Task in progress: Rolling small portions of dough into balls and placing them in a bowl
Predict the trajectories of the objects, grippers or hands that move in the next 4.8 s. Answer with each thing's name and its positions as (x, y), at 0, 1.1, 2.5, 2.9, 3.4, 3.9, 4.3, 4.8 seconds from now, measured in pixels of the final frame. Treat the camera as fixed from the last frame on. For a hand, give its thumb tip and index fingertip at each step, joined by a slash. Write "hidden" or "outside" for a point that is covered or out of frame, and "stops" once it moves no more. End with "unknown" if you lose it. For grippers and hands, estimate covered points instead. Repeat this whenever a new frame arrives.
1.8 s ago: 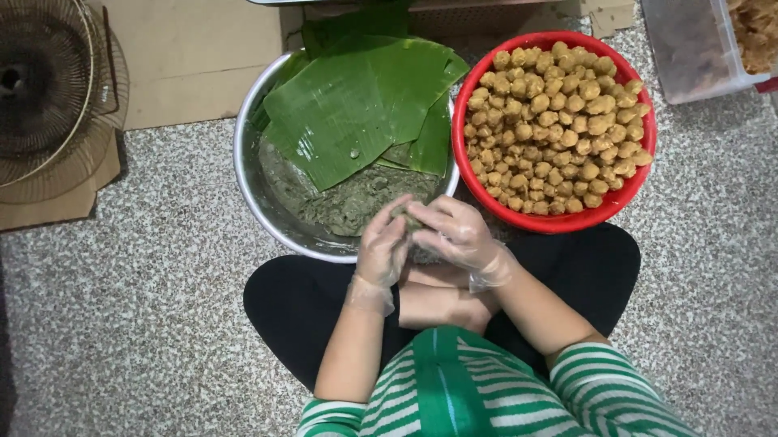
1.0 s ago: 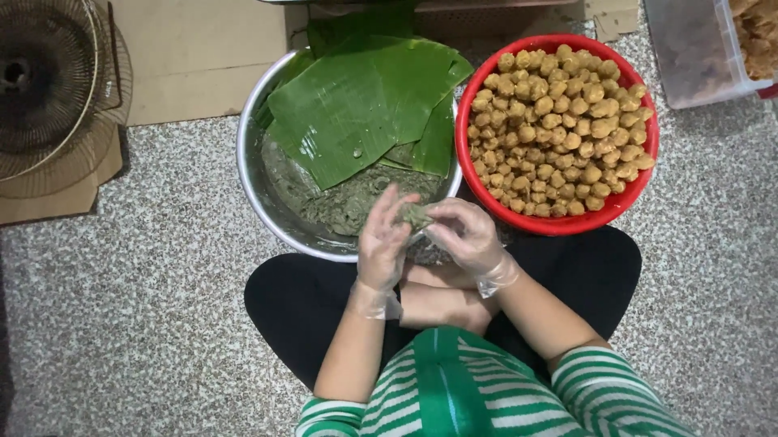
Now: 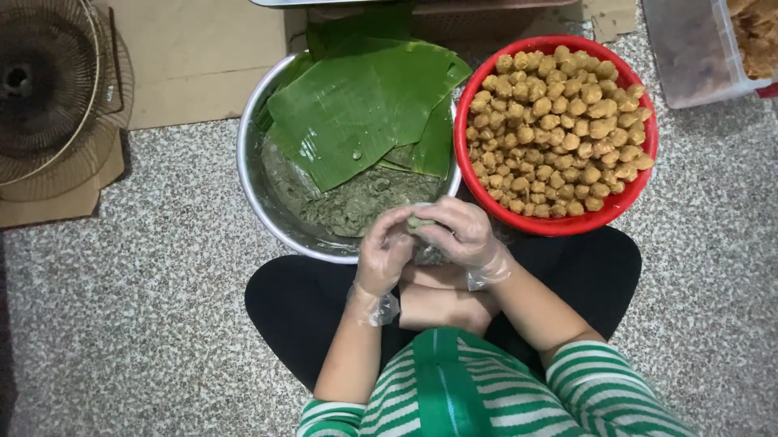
green dough ball: (418, 225) (411, 218) hidden (389, 196) (450, 152) hidden hidden hidden
left hand: (419, 239)/(413, 213) (410, 230)/(404, 205) (329, 193)/(361, 175) (352, 192)/(380, 171) (331, 200)/(354, 178) (345, 201)/(372, 185) (337, 196)/(364, 195) (328, 189)/(348, 186)
right hand: (413, 232)/(409, 209) (412, 233)/(414, 212) (362, 252)/(362, 184) (414, 166)/(403, 143) (470, 120)/(435, 130) outside (380, 224)/(376, 185) (381, 205)/(375, 206)

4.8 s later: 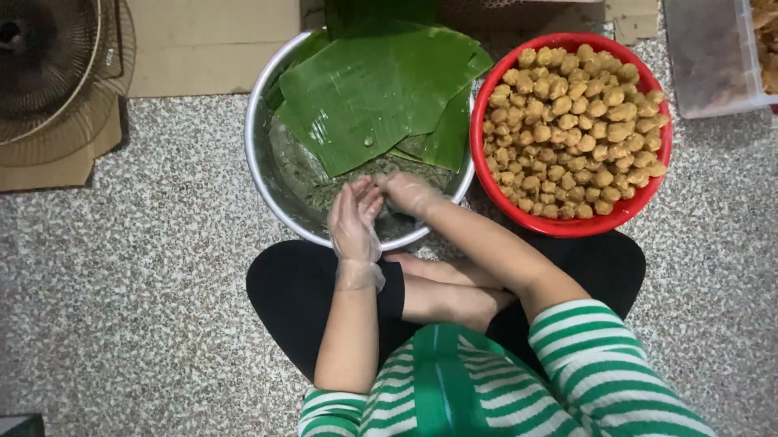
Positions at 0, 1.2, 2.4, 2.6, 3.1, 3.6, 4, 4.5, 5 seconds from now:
green dough ball: hidden (410, 209) hidden hidden (390, 191) (400, 186) (418, 188) (422, 198) (458, 214)
left hand: (342, 183)/(362, 181) (407, 211)/(407, 181) (372, 181)/(402, 164) (321, 181)/(344, 158) (386, 191)/(383, 169) (419, 204)/(391, 171) (379, 190)/(409, 167) (413, 189)/(417, 178) (455, 204)/(453, 197)
right hand: (388, 201)/(382, 202) (400, 228)/(398, 192) (328, 188)/(325, 125) (357, 218)/(339, 174) (380, 207)/(387, 162) (398, 191)/(402, 165) (403, 203)/(412, 171) (497, 198)/(511, 190) (456, 231)/(464, 205)

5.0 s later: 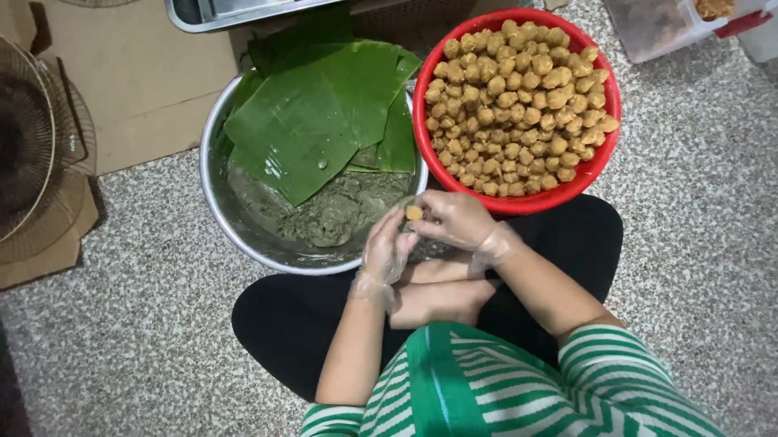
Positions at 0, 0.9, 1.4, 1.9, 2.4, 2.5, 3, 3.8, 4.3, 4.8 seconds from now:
green dough ball: (413, 215) (395, 211) (389, 212) (389, 217) (385, 222) (387, 222) (382, 224) (383, 223) (395, 218) (386, 223)
yellow filling ball: (413, 212) (394, 214) (390, 216) (386, 222) (383, 225) (383, 224) (381, 224) hidden hidden hidden
left hand: (406, 206)/(406, 200) (382, 210)/(390, 199) (395, 214)/(388, 196) (392, 225)/(379, 191) (377, 212)/(377, 206) (380, 215)/(384, 205) (379, 241)/(370, 202) (373, 224)/(374, 206) (399, 235)/(385, 209) (392, 238)/(373, 205)
right hand: (416, 232)/(418, 205) (448, 183)/(449, 179) (394, 227)/(388, 210) (393, 225)/(386, 202) (391, 240)/(382, 210) (392, 238)/(385, 212) (387, 237)/(376, 206) (387, 233)/(384, 210) (384, 226)/(383, 203) (382, 235)/(381, 215)

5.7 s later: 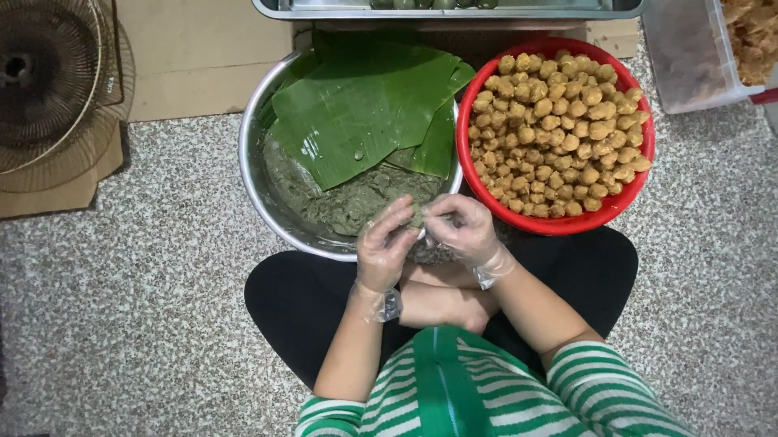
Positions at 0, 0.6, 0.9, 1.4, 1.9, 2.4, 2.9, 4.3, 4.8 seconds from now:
green dough ball: (418, 217) (383, 211) (377, 221) (383, 214) (388, 207) (393, 201) (396, 208) hidden hidden
left hand: (422, 232)/(412, 211) (351, 201)/(382, 190) (365, 203)/(377, 186) (381, 208)/(404, 186) (317, 198)/(346, 162) (365, 198)/(390, 176) (372, 197)/(391, 183) (369, 205)/(379, 191) (360, 206)/(371, 192)
right hand: (424, 223)/(428, 214) (409, 196)/(401, 188) (382, 246)/(369, 215) (356, 202)/(364, 134) (351, 262)/(333, 215) (388, 224)/(385, 179) (395, 231)/(403, 167) unknown

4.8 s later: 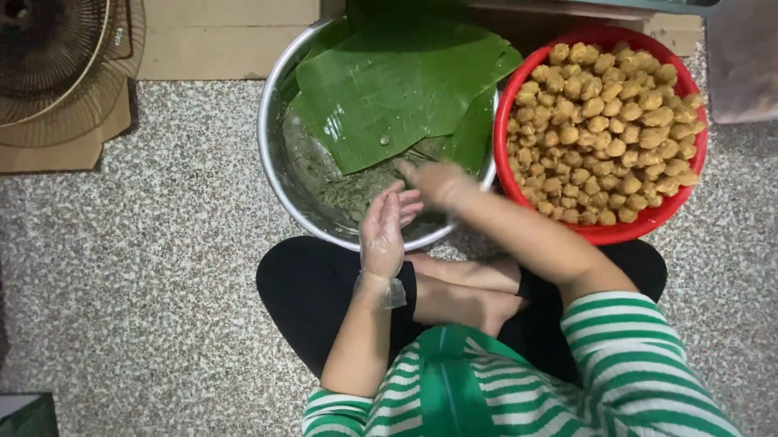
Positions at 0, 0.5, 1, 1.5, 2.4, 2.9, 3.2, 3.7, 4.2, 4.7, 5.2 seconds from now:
green dough ball: hidden hidden hidden (431, 196) hidden hidden (424, 202) (435, 198) (437, 206) (442, 200) (453, 207)
yellow filling ball: hidden hidden hidden hidden hidden hidden hidden hidden hidden (515, 175) (453, 211)
left hand: (388, 198)/(399, 181) (378, 187)/(385, 174) (423, 193)/(420, 185) (408, 191)/(415, 170) (384, 216)/(410, 172) (423, 212)/(423, 211) (416, 199)/(432, 180) (402, 198)/(444, 174) (434, 197)/(443, 180) (436, 197)/(436, 187) (458, 221)/(453, 187)
right hand: (417, 195)/(426, 191) (405, 185)/(405, 186) (422, 231)/(425, 170) (429, 202)/(423, 183) (365, 232)/(369, 150) (413, 191)/(435, 116) (406, 216)/(423, 203) (417, 208)/(431, 189) (567, 150)/(577, 126) (499, 187)/(513, 166) (454, 232)/(461, 187)

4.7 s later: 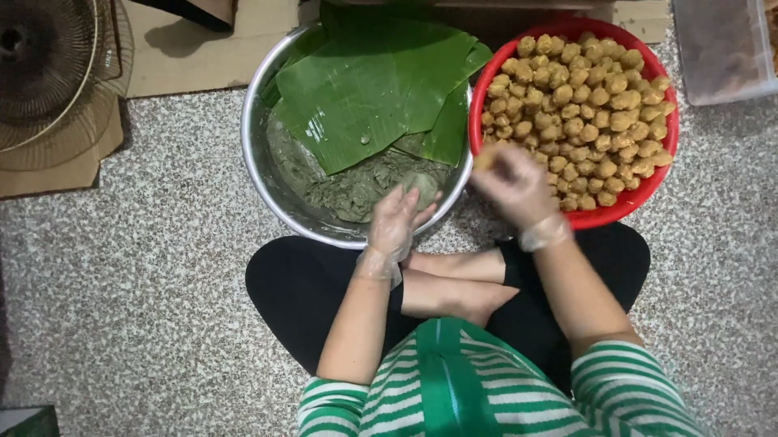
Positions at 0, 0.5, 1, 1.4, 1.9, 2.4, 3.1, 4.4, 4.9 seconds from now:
green dough ball: (419, 189) (427, 193) (433, 200) (436, 203) (428, 203) (426, 208) (430, 205) stops
yellow filling ball: (485, 159) (427, 196) (430, 204) (437, 202) (428, 201) (424, 207) hidden hidden hidden
left hand: (413, 186)/(414, 178) (431, 204)/(426, 174) (428, 210)/(430, 177) (437, 223)/(424, 190) (422, 213)/(422, 181) (407, 198)/(424, 186) (418, 211)/(422, 187) (425, 218)/(413, 182) (430, 219)/(425, 196)
right hand: (471, 171)/(483, 150) (430, 216)/(432, 173) (426, 215)/(430, 186) (445, 205)/(432, 186) (417, 232)/(429, 182) (419, 225)/(424, 189) (424, 227)/(434, 189) (425, 210)/(427, 188) (428, 211)/(435, 196)

